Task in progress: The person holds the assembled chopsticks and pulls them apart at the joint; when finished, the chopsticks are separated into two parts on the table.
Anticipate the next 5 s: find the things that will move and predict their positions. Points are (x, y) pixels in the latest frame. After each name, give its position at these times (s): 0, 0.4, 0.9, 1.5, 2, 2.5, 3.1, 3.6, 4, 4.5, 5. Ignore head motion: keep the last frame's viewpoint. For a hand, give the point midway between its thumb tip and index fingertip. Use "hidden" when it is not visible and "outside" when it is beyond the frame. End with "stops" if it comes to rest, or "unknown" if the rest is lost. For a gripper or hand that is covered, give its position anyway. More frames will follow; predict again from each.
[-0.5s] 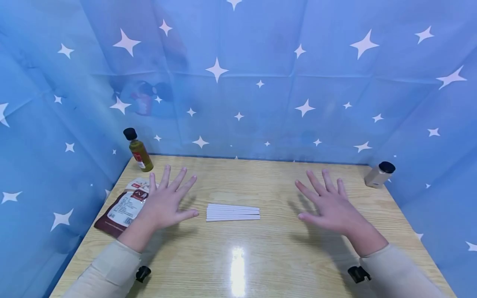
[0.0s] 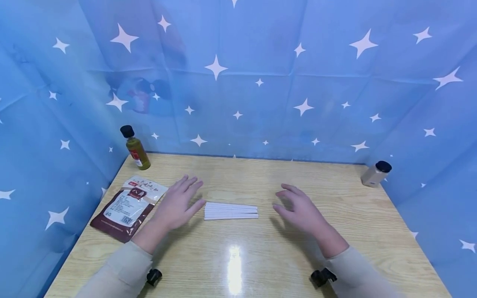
white chopstick handle half: (219, 203) (219, 203) (219, 203) (219, 203) (228, 201) (226, 200) (230, 199) (240, 201) (253, 203) (268, 204) (282, 203)
white chopstick tip half: (245, 205) (245, 205) (245, 205) (245, 205) (244, 205) (246, 202) (248, 202) (257, 203) (269, 204) (283, 206) (296, 206)
left hand: (209, 191) (218, 199) (227, 206) (228, 204) (228, 204) (227, 202) (229, 202) (239, 203) (252, 205) (265, 206) (275, 206)
right hand: (281, 201) (264, 204) (253, 210) (252, 208) (253, 207) (257, 203) (257, 203) (268, 205) (280, 205) (294, 207) (307, 207)

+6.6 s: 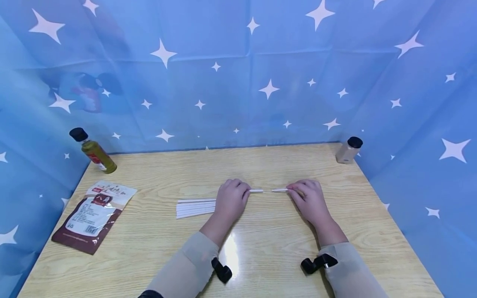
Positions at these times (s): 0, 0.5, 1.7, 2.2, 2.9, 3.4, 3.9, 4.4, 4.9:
left hand: (256, 190) (256, 189) (255, 189) (255, 187) (239, 190) (224, 193) (207, 195) (199, 199) (199, 199)
right hand: (295, 190) (295, 189) (296, 187) (296, 186) (281, 186) (249, 190) (227, 195) (225, 199) (225, 200)

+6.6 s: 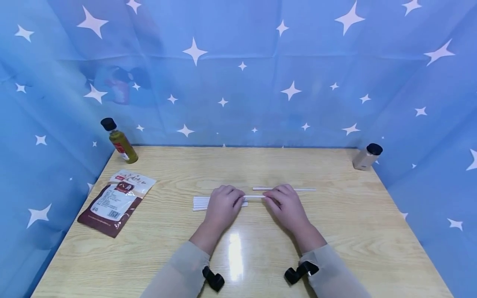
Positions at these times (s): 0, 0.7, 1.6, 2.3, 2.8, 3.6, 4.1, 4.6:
white chopstick handle half: (245, 196) (283, 197) (282, 196) (282, 197) (283, 200) (283, 202) (281, 197) (280, 195)
white chopstick tip half: (261, 196) (294, 199) (293, 199) (294, 199) (296, 202) (290, 205) (297, 203) (296, 195)
left hand: (250, 196) (282, 198) (282, 199) (283, 200) (285, 202) (287, 205) (284, 201) (282, 197)
right hand: (270, 197) (302, 200) (301, 201) (303, 200) (298, 203) (294, 206) (298, 203) (301, 196)

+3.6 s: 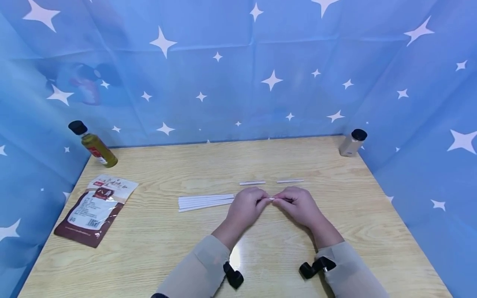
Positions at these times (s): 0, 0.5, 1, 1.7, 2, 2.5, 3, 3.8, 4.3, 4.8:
white chopstick handle half: (266, 199) (264, 193) (263, 191) (263, 187) (263, 187) (262, 186) (262, 185) (252, 187) stops
white chopstick tip half: (277, 199) (285, 196) (283, 188) (283, 186) (283, 186) (283, 183) (283, 184) (291, 183) stops
left hand: (275, 199) (271, 194) (269, 191) (268, 187) (268, 186) (267, 185) (266, 184) (232, 191) (205, 196) (206, 195)
right hand: (282, 199) (285, 196) (288, 189) (287, 187) (288, 187) (288, 185) (288, 185) (255, 182) (232, 191) (227, 195)

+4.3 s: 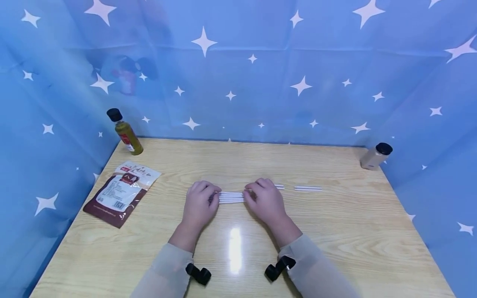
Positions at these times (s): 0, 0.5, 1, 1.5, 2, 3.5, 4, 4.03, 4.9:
white chopstick handle half: (222, 193) (222, 193) (224, 194) (224, 194) (228, 196) (275, 203) (287, 203) (287, 203) (282, 197)
white chopstick tip half: (238, 193) (238, 193) (237, 195) (238, 194) (240, 196) (284, 203) (296, 205) (296, 205) (304, 197)
left hand: (224, 193) (225, 192) (226, 194) (227, 194) (233, 195) (280, 203) (291, 205) (291, 205) (288, 197)
right hand: (251, 191) (245, 193) (246, 196) (246, 194) (244, 196) (287, 204) (299, 206) (300, 206) (308, 198)

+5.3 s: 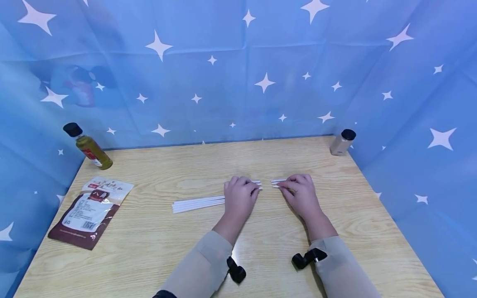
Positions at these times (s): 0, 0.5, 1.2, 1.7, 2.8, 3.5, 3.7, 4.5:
left hand: (265, 188) (267, 187) (262, 186) (261, 184) (252, 189) (225, 191) (217, 192) (202, 199)
right hand: (285, 187) (285, 186) (284, 185) (283, 184) (273, 187) (240, 191) (230, 194) (224, 198)

